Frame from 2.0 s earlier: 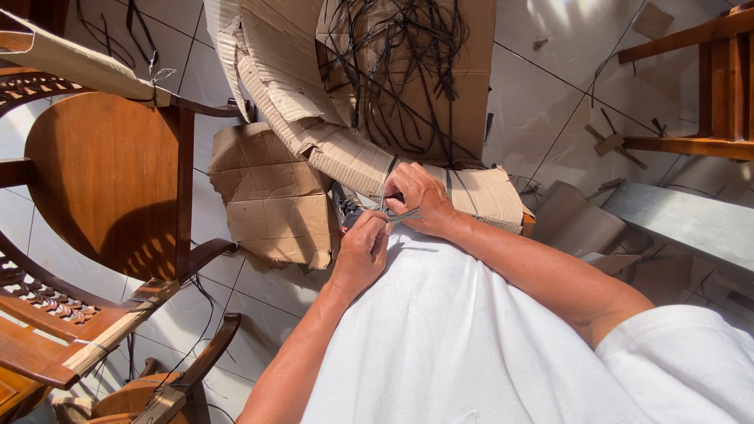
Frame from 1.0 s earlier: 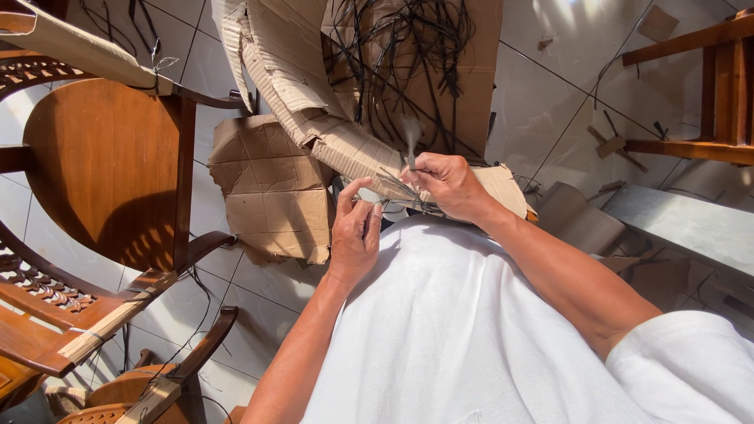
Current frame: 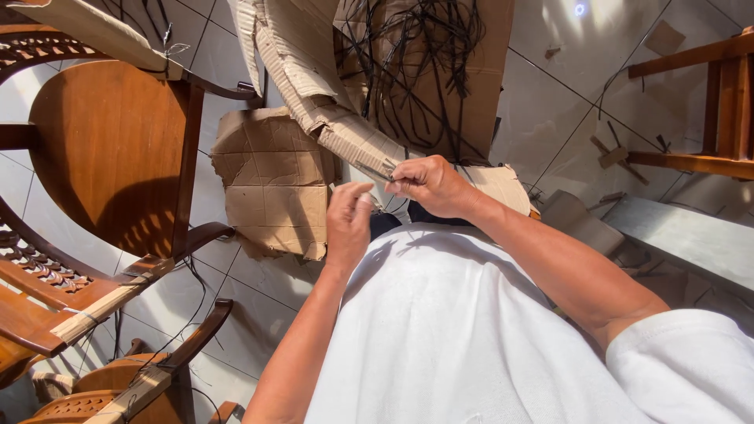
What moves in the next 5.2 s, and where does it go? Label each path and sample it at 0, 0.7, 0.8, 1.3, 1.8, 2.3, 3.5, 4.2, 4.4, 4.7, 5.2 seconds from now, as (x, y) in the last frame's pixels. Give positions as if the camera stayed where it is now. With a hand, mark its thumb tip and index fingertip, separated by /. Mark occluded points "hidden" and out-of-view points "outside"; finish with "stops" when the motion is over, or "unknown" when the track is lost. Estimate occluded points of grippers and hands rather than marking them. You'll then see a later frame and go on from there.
black plastic tying string: (389, 191) (387, 190) (400, 191) (397, 182) (394, 177) (405, 176) (391, 188) (396, 191) (394, 186) (398, 176) (398, 172)
left hand: (367, 196)/(375, 187) (376, 228)/(381, 230) (382, 225)/(388, 226) (398, 182)/(404, 183) (394, 172)/(405, 185) (393, 170)/(401, 178) (367, 169)/(365, 154) (396, 196)/(396, 207) (390, 200)/(387, 210) (383, 214)/(377, 222) (374, 187)/(376, 200)
right hand: (392, 183)/(391, 190) (400, 167)/(399, 175) (409, 161)/(407, 170) (403, 180)/(403, 188) (396, 168)/(398, 165) (408, 166)/(410, 162) (397, 187)/(403, 190) (395, 183)/(401, 186) (398, 170)/(403, 173) (409, 148)/(420, 151) (396, 121)/(406, 141)

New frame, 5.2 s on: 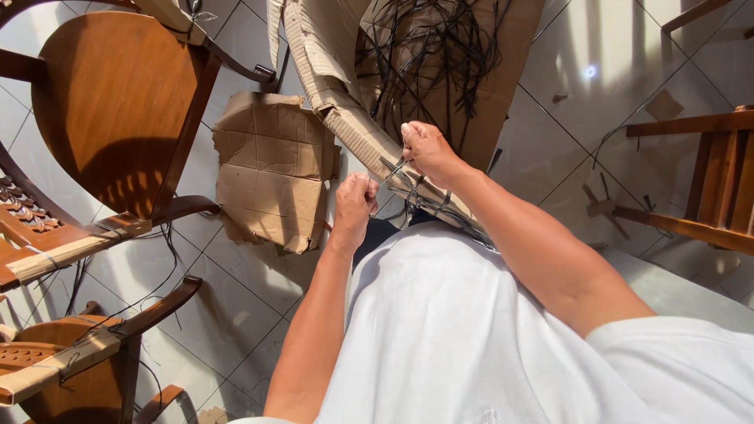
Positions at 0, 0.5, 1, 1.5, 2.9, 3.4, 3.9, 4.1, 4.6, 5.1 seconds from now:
left hand: (369, 179)/(368, 190) (379, 198)/(375, 203) (391, 161)/(393, 161) (399, 170)/(397, 169) (388, 175)/(392, 167) (388, 179)/(395, 170) (388, 179)/(395, 169) (387, 179)/(393, 167) (389, 189)/(386, 177) (395, 201)/(402, 190)
right hand: (402, 122)/(407, 142) (407, 127)/(413, 146) (419, 131)/(427, 151) (404, 153)/(391, 154) (401, 166)/(389, 165) (398, 171)/(389, 173) (395, 171)/(388, 176) (396, 170)/(391, 174) (396, 164)/(391, 167) (395, 157)/(381, 153)

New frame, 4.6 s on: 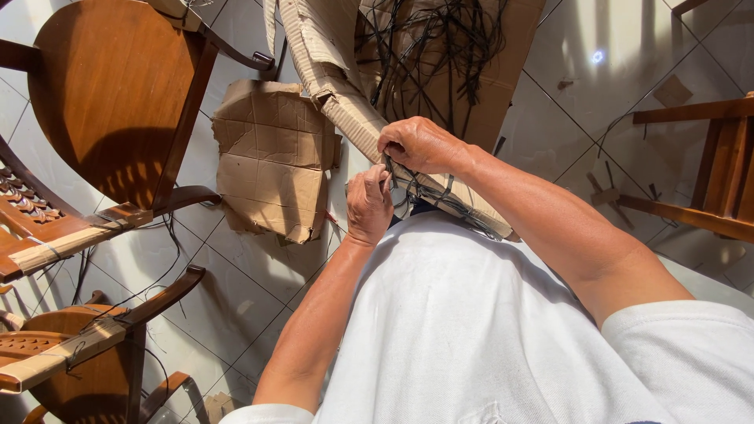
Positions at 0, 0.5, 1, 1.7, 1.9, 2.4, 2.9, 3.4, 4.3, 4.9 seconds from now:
black plastic tying string: (389, 166) (389, 161) (405, 154) stops
black plastic tying string: hidden hidden hidden hidden hidden hidden hidden hidden (487, 2) outside
left hand: (387, 175)/(384, 164) (394, 187)/(401, 176) (319, 244)/(319, 247) (216, 230)/(222, 228) (211, 117)/(199, 109) (310, 16)/(282, 3) (314, 6)/outside (318, 2)/outside outside outside
right hand: (394, 150)/(389, 153) (394, 142)/(379, 138) (366, 160)/(376, 120) (300, 71)/(320, 31) (300, 76)/(321, 39) (314, 66)/(324, 56) (354, 43)/(347, 22) (379, 63)/(388, 55) (487, 27)/(514, 16) (381, 77)/(384, 64)

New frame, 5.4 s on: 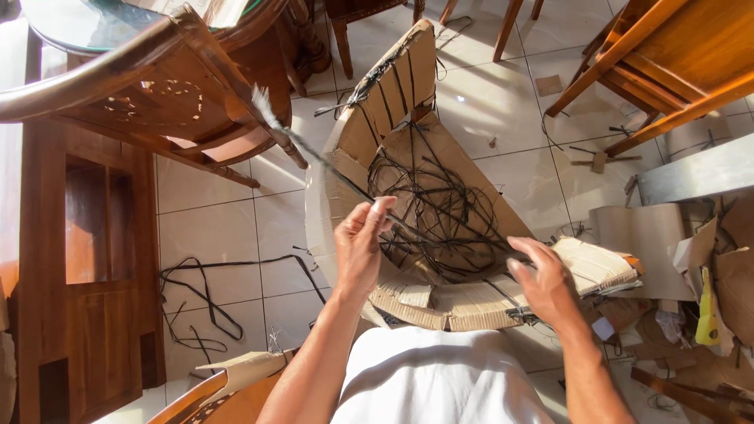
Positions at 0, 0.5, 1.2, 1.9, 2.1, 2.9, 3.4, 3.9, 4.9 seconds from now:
black plastic tying string: (395, 219) (408, 246) (476, 223) (419, 261) (414, 271) (391, 318) (394, 258) (376, 287) (385, 289)
left hand: (380, 203)/(389, 201) (362, 228)/(369, 231) (335, 279)/(337, 279) (381, 372)/(388, 379) (384, 365)/(393, 367) (372, 318)/(381, 314) (313, 325)/(322, 322) (361, 311)/(367, 306) (385, 303)/(389, 310)
right hand: (513, 259)/(507, 241) (461, 258)/(450, 261) (505, 220)/(500, 220) (427, 252)/(423, 257) (416, 269)/(415, 272) (443, 271)/(443, 271) (422, 239)/(428, 245) (384, 272)/(384, 284) (371, 297)/(379, 309)

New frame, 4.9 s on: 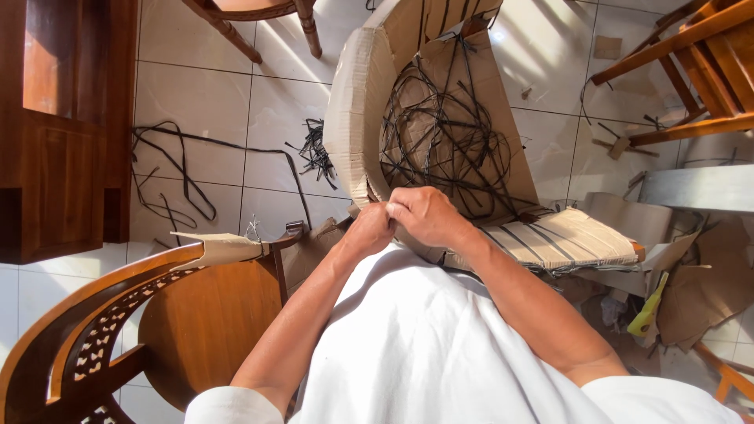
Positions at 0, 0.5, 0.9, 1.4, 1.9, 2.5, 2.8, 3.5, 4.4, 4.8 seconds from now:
black plastic tying string: (402, 203) (407, 205) (393, 213) (402, 205) (383, 205) (385, 209) (393, 215) (383, 227) (389, 219) (392, 217)
left hand: (396, 218)/(396, 226) (402, 212)/(404, 213) (397, 217)/(395, 220) (398, 199)/(397, 218) (385, 192)/(391, 209) (386, 178)/(390, 200) (397, 175)/(381, 173) (391, 242)/(388, 223) (378, 237)/(367, 248) (390, 222)/(382, 233)
right hand: (394, 205)/(398, 220) (414, 186)/(415, 199) (401, 195)/(400, 181) (425, 189)/(422, 194) (398, 212)/(393, 190) (389, 217)/(395, 220) (397, 219)/(403, 226) (400, 218)/(394, 225) (402, 200)/(403, 200) (404, 200)/(406, 206)

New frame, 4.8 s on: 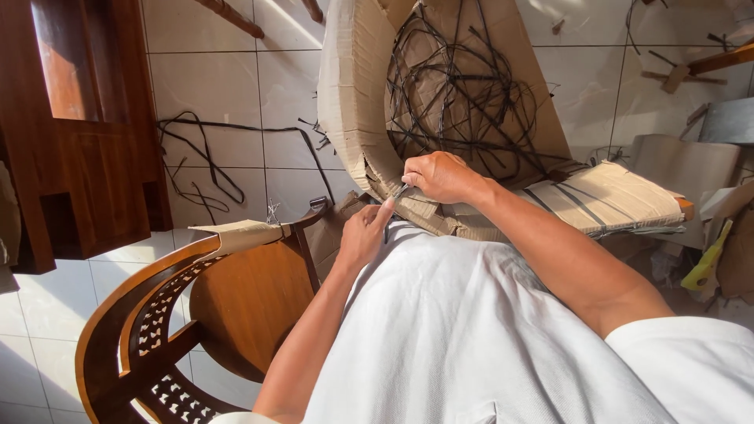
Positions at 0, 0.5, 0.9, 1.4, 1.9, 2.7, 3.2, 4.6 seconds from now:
black plastic tying string: (396, 196) (398, 195) (399, 197) (406, 188) (410, 188) (401, 188) (397, 184) (397, 197)
left hand: (393, 202)/(389, 212) (381, 213)/(375, 228) (378, 187)/(383, 210) (386, 201)/(393, 218) (409, 201)/(412, 190) (401, 196)/(405, 194) (399, 186)/(389, 178) (396, 207)/(395, 201)
right hand: (407, 177)/(410, 182) (411, 174)/(419, 177) (408, 145)/(416, 170) (422, 152)/(423, 161) (420, 169)/(434, 188) (424, 184)/(426, 190) (400, 191)/(401, 184) (401, 195)/(403, 199)

